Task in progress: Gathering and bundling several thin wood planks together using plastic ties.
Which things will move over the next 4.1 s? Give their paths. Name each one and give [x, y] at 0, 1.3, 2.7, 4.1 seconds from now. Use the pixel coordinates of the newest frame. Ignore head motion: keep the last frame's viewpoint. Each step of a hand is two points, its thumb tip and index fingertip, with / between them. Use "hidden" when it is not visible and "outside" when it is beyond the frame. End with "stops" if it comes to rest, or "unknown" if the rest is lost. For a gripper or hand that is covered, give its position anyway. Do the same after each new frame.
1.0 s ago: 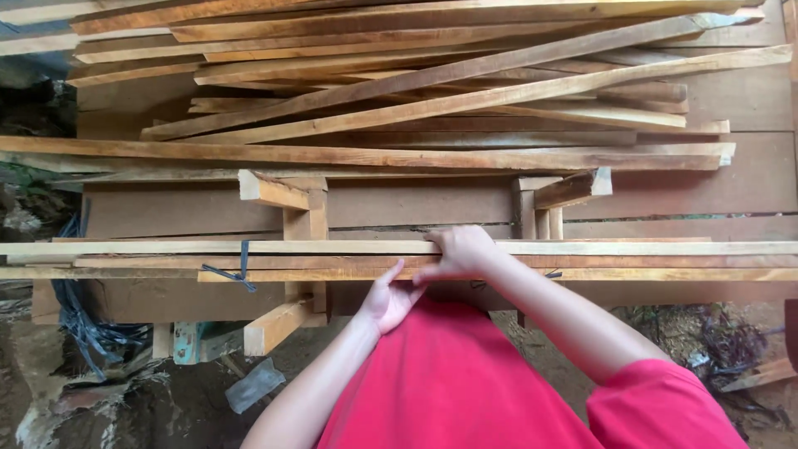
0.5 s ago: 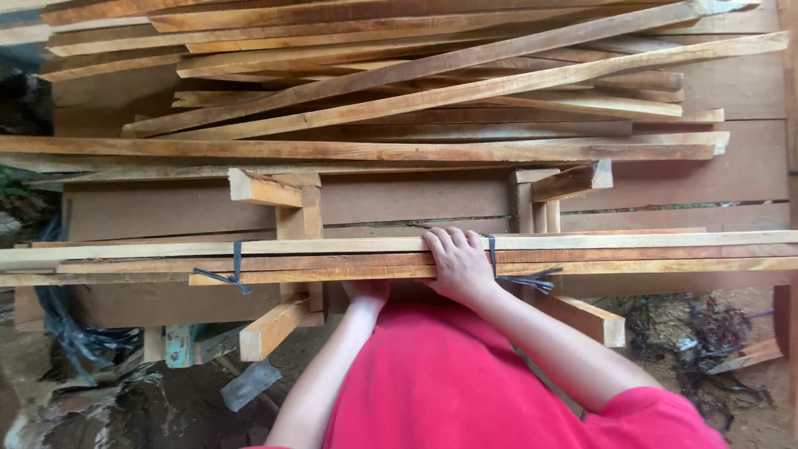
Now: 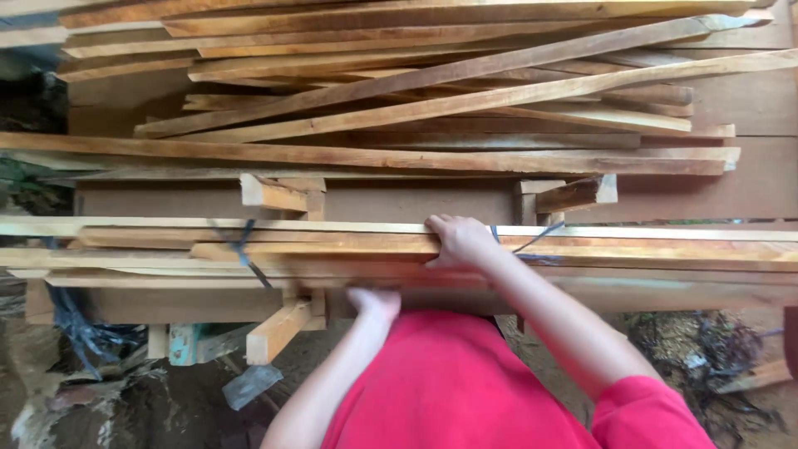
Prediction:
tied bundle of thin wood planks: [387, 256] [387, 260] [379, 263] [777, 370]
left hand: [338, 285]/[368, 281] [330, 265]/[348, 267] [336, 278]/[352, 267] [741, 369]/[696, 330]
right hand: [428, 269]/[433, 227] [499, 264]/[486, 275] [407, 237]/[416, 224] outside

